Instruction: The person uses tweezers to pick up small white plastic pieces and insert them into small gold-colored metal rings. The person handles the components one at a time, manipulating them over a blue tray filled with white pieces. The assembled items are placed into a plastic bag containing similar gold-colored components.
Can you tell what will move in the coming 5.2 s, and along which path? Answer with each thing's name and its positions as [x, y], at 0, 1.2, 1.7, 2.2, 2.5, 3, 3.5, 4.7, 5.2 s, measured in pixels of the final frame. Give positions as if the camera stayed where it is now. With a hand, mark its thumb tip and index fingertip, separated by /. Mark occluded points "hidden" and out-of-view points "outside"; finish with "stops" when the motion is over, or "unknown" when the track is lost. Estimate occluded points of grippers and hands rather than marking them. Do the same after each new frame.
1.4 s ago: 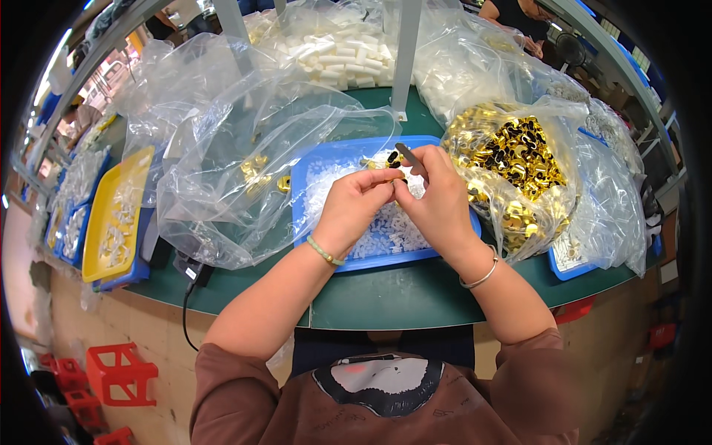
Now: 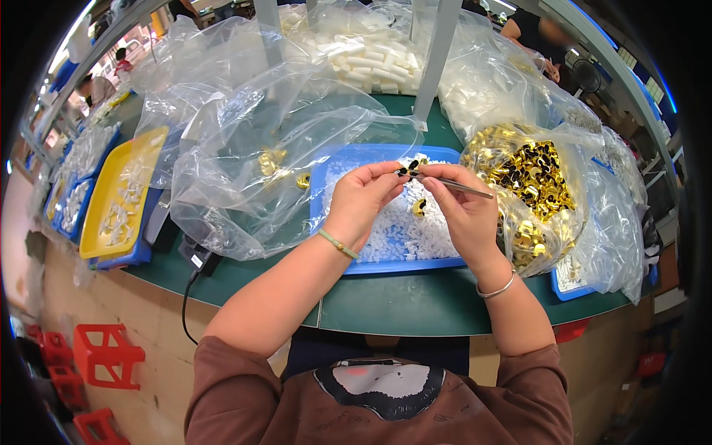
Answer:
metal tweezers: [454, 184] [450, 190] [445, 198] [448, 199] [452, 198] [440, 202] [439, 200] [441, 207] [445, 199]
left hand: [395, 174]/[398, 167] [397, 178]/[403, 172] [401, 180]/[405, 174] [404, 181]/[407, 175] stops
right hand: [429, 185]/[427, 171] [428, 185]/[428, 175] [421, 192]/[424, 182] [425, 192]/[427, 183] [427, 192]/[430, 182] [421, 196]/[423, 188] [423, 196]/[424, 186] [418, 201]/[420, 192] [423, 193]/[425, 184]

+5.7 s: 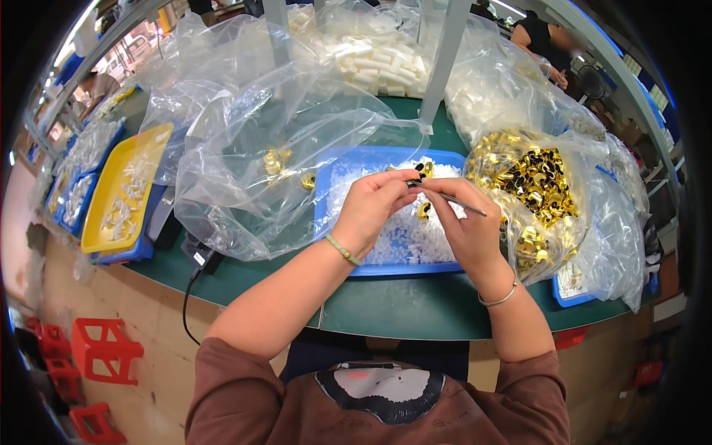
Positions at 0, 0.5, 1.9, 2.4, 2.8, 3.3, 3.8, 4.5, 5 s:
metal tweezers: [451, 198] [409, 232] [432, 193] [441, 187] [445, 190] [452, 190] [451, 181] [455, 181] [450, 187]
gold metal ring: [413, 182] [398, 160] [409, 175] [416, 181] [418, 184] [421, 186] [426, 195] [427, 204] [326, 174]
left hand: [404, 182]/[416, 176] [394, 162]/[399, 154] [397, 171]/[409, 174] [407, 177]/[419, 181] [410, 179]/[421, 183] [413, 179]/[423, 182] [420, 186]/[433, 184] [420, 193]/[434, 190] [323, 180]/[323, 165]
right hand: [430, 194]/[432, 186] [418, 233]/[411, 220] [420, 205]/[417, 193] [428, 195]/[429, 185] [432, 189]/[431, 184] [433, 191]/[432, 184] [432, 193]/[430, 183] [431, 203]/[428, 193] [439, 188]/[442, 178]

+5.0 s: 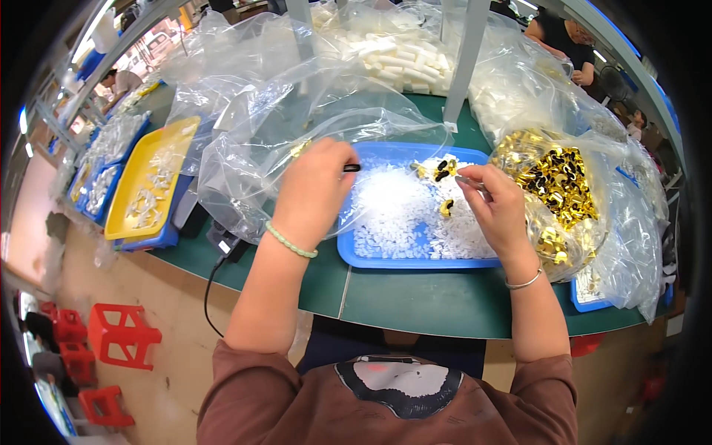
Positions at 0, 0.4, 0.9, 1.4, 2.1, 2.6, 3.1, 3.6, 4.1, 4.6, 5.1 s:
metal tweezers: [473, 184] [473, 172] [496, 185] [444, 205] [464, 189] [471, 182] [470, 179] [467, 177] [468, 173] [462, 175] [462, 177]
gold metal ring: [446, 208] [446, 208] [448, 211] [423, 169] [434, 172] [445, 184] stops
left hand: [348, 174]/[348, 159] [417, 202]/[422, 178] [447, 216]/[447, 203] [419, 163]/[426, 157] [427, 167]/[437, 163] [436, 183]/[449, 177] [439, 190]/[448, 179] [440, 193]/[450, 182] [438, 192]/[448, 183] [440, 194]/[451, 181] [437, 187]/[448, 178]
right hand: [462, 184]/[465, 175] [471, 178]/[473, 168] [482, 169]/[480, 184] [451, 203]/[445, 191] [454, 192]/[450, 181] [454, 192]/[455, 178] [454, 190]/[462, 177] [455, 190]/[461, 181] [455, 191]/[462, 179] [450, 195]/[449, 184] [449, 188]/[446, 182]

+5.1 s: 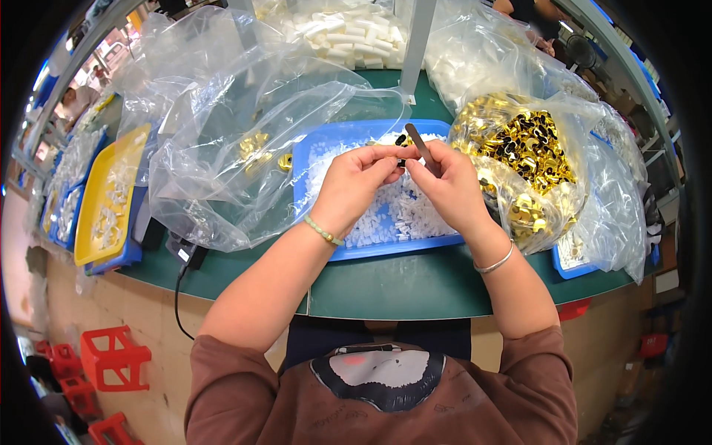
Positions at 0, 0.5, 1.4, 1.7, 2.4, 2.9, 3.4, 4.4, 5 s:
metal tweezers: [423, 150] [467, 146] [439, 149] [438, 147] [439, 145] [437, 150] [436, 160] [433, 160] [431, 163]
gold metal ring: [402, 162] [397, 157] [388, 145] [390, 144] [389, 145] [390, 146] [390, 148] stops
left hand: [396, 163]/[408, 153] [390, 155]/[398, 149] [384, 148]/[384, 139] [385, 149]/[386, 140] [386, 149]/[387, 141] stops
right hand: [410, 163]/[406, 158] [463, 132]/[448, 137] [421, 147]/[419, 138] [422, 145]/[418, 138] [423, 143]/[420, 134] [420, 150]/[419, 142] [413, 157]/[414, 147] stops

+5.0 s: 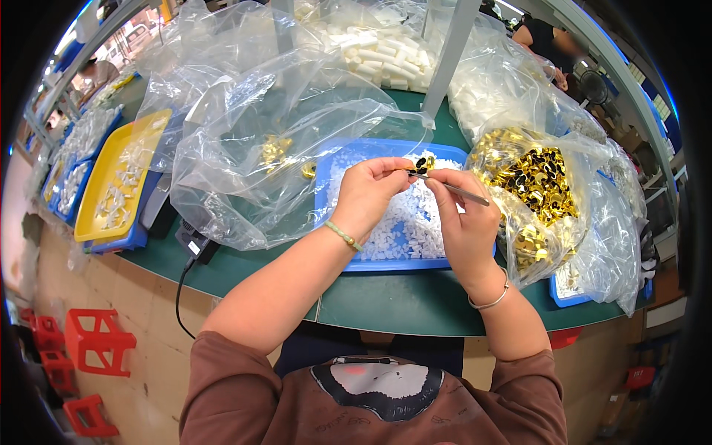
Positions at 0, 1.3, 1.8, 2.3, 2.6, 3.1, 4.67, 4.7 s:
metal tweezers: [452, 188] [445, 202] [457, 192] [456, 188] stops

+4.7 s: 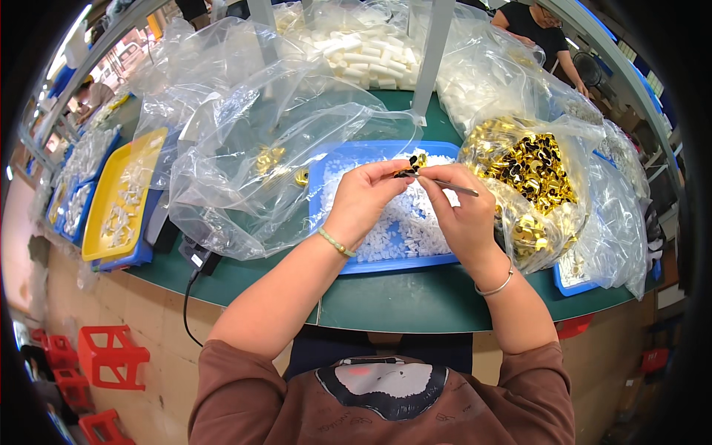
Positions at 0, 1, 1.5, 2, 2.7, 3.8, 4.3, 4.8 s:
metal tweezers: [443, 184] [384, 219] [425, 198] [439, 190] [452, 172] [437, 186] [438, 186] [446, 181]
gold metal ring: [403, 174] [391, 153] [393, 156] [407, 179] [417, 175] [414, 181] [412, 181] [412, 174]
left hand: [407, 180]/[410, 165] [380, 151]/[391, 153] [382, 153]/[393, 158] [401, 170]/[408, 173] [414, 183]/[420, 172] [415, 189]/[422, 177] [414, 186]/[421, 177] [413, 180]/[419, 170]
right hand: [423, 181]/[429, 173] [400, 220]/[403, 216] [411, 199]/[415, 192] [423, 185]/[421, 175] [430, 177]/[429, 172] [428, 188]/[428, 175] [429, 187]/[425, 177] [433, 182]/[421, 167]

